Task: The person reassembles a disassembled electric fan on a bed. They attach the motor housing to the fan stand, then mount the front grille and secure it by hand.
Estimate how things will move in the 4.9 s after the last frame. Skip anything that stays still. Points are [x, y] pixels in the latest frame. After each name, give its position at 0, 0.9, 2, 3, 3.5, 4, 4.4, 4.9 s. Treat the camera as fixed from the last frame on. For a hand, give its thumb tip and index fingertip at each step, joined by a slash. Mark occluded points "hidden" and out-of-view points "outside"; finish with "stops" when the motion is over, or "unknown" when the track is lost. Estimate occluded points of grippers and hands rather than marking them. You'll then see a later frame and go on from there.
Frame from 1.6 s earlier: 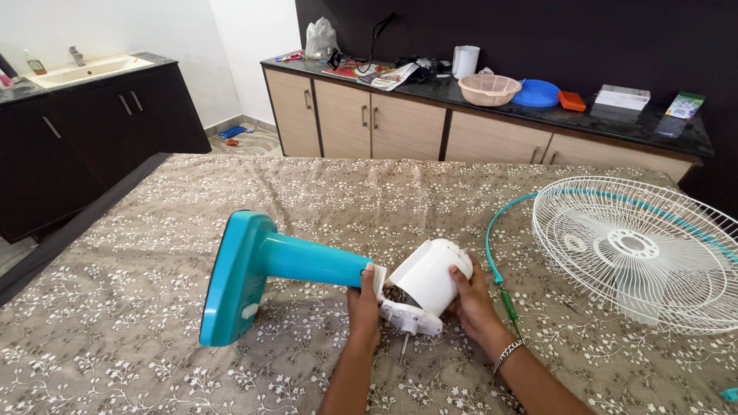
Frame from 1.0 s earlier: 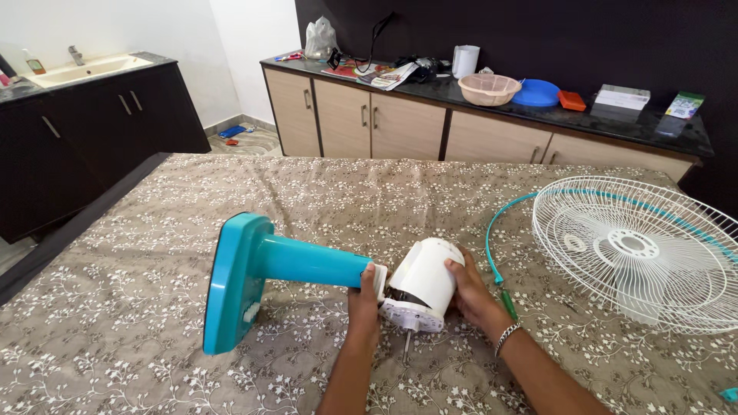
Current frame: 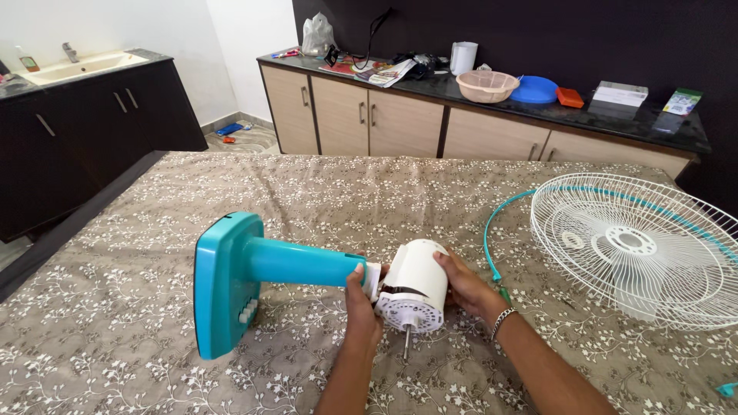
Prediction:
teal fan stand with motor: [283, 262] [289, 251] [297, 280] [295, 278] stops
white motor housing cover: [417, 273] [414, 277] [423, 290] [424, 287] [426, 287] stops
left hand: [358, 269]/[365, 257] [357, 255]/[375, 258] [374, 264]/[385, 303] [402, 291]/[394, 247] [405, 295]/[395, 247] [391, 290]/[404, 246] [396, 284]/[400, 246] [404, 298]/[406, 233]
right hand: [436, 253]/[437, 246] [433, 341]/[434, 254] [427, 300]/[443, 237] [426, 298]/[441, 240] [431, 299]/[454, 237] [424, 304]/[446, 246] [422, 291]/[448, 246] [418, 305]/[463, 241]

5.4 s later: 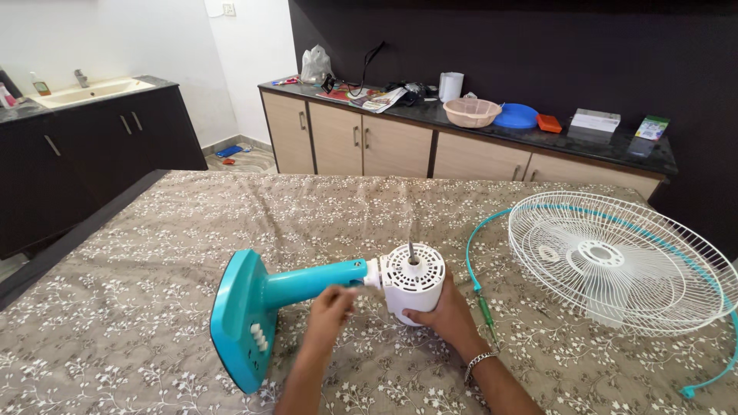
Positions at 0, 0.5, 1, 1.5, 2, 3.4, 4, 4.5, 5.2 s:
left hand: [352, 292]/[354, 297] [317, 286]/[316, 269] [321, 258]/[312, 272] [333, 289]/[336, 293] [396, 311]/[381, 248] [396, 296]/[381, 250] [392, 293]/[384, 254] [415, 309]/[401, 233] [419, 299]/[406, 241]
right hand: [405, 314]/[437, 261] [406, 316]/[437, 266] [409, 310]/[443, 267] [405, 315]/[441, 262] [405, 315]/[440, 266] [401, 311]/[429, 272] stops

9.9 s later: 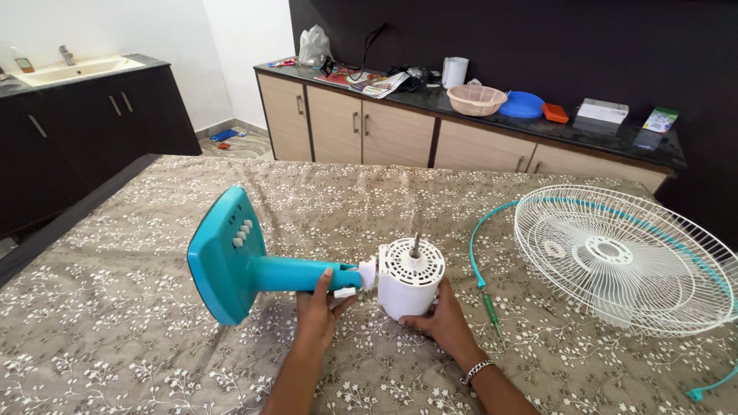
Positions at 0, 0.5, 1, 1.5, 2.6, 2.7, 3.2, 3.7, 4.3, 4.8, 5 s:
teal fan stand with motor: [286, 274] [285, 280] [284, 280] [285, 279] [271, 227] [269, 223] [236, 254] [234, 269] [292, 289] [294, 278] [291, 286]
white motor housing cover: [409, 287] [405, 288] [403, 287] [404, 287] [195, 126] [161, 130] [221, 141] [363, 203] [419, 268] stops
white wire grille with hub: [609, 254] [609, 254] [609, 254] [609, 254] [609, 254] [609, 254] [609, 254] [609, 254] [604, 251] [611, 249] [589, 231]
left hand: [329, 272]/[321, 270] [333, 297]/[325, 317] [403, 299]/[375, 231] [410, 295]/[395, 230] [183, 156]/[141, 135] [144, 169]/[119, 148] [225, 167]/[156, 137] [374, 235]/[352, 175] [419, 305]/[420, 241] [410, 296]/[409, 231] [409, 298]/[406, 231]
right hand: [399, 321]/[430, 272] [399, 322]/[432, 269] [432, 292]/[442, 265] [408, 302]/[436, 268] [411, 305]/[434, 268] [411, 304]/[434, 269] [411, 305]/[433, 269] [424, 291]/[432, 289] [582, 302]/[596, 296] [606, 302]/[613, 293] [593, 313]/[604, 304]

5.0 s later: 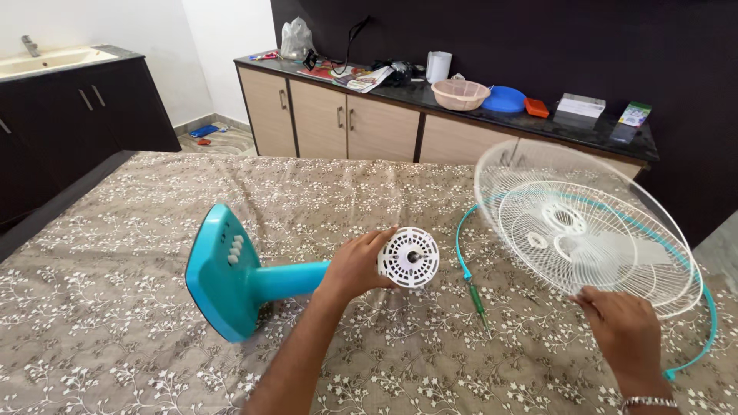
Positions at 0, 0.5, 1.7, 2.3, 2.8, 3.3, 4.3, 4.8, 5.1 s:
teal fan stand with motor: [279, 282] [279, 277] [280, 273] [264, 284] [283, 278] [272, 279] stops
white motor housing cover: [407, 258] [405, 260] [397, 259] [391, 255] [388, 251] [398, 252] stops
white wire grille with hub: [571, 224] [431, 222] [413, 270] [413, 257] [405, 253] stops
left hand: [397, 291]/[394, 226] [393, 282]/[391, 236] [384, 270]/[383, 238] [338, 223]/[343, 204] [312, 211]/[321, 204] [296, 270]/[300, 255] [333, 269]/[330, 235] [402, 252]/[405, 238] [406, 250]/[403, 241]
right hand: [575, 302]/[585, 293] [497, 391]/[508, 387] [418, 276]/[415, 254] [418, 251]/[418, 243] [408, 244]/[409, 238] [406, 243]/[408, 237] [405, 247]/[405, 240] [408, 248]/[416, 239] [491, 244]/[522, 219]

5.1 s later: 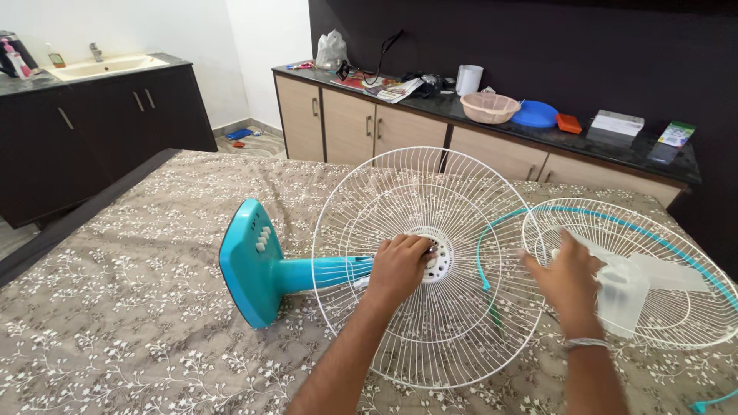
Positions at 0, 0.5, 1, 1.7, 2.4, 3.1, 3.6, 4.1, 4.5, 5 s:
white plastic lock nut: [563, 256] [563, 256] [563, 256] [556, 248] [556, 248] [573, 211] [445, 241] [426, 251] stops
left hand: [431, 256]/[429, 247] [437, 261]/[436, 252] [435, 257]/[434, 247] [433, 256]/[432, 248] [434, 256]/[432, 250] [432, 257]/[430, 250] [432, 259]/[429, 248] [438, 288]/[425, 224] stops
right hand: [517, 257]/[551, 234] [535, 247]/[546, 239] [594, 267]/[600, 257] [552, 264]/[565, 252] [548, 262]/[556, 240] [578, 218]/[582, 212] [458, 264]/[451, 243] [433, 267]/[428, 245] [435, 268]/[434, 252] [432, 279]/[426, 241]

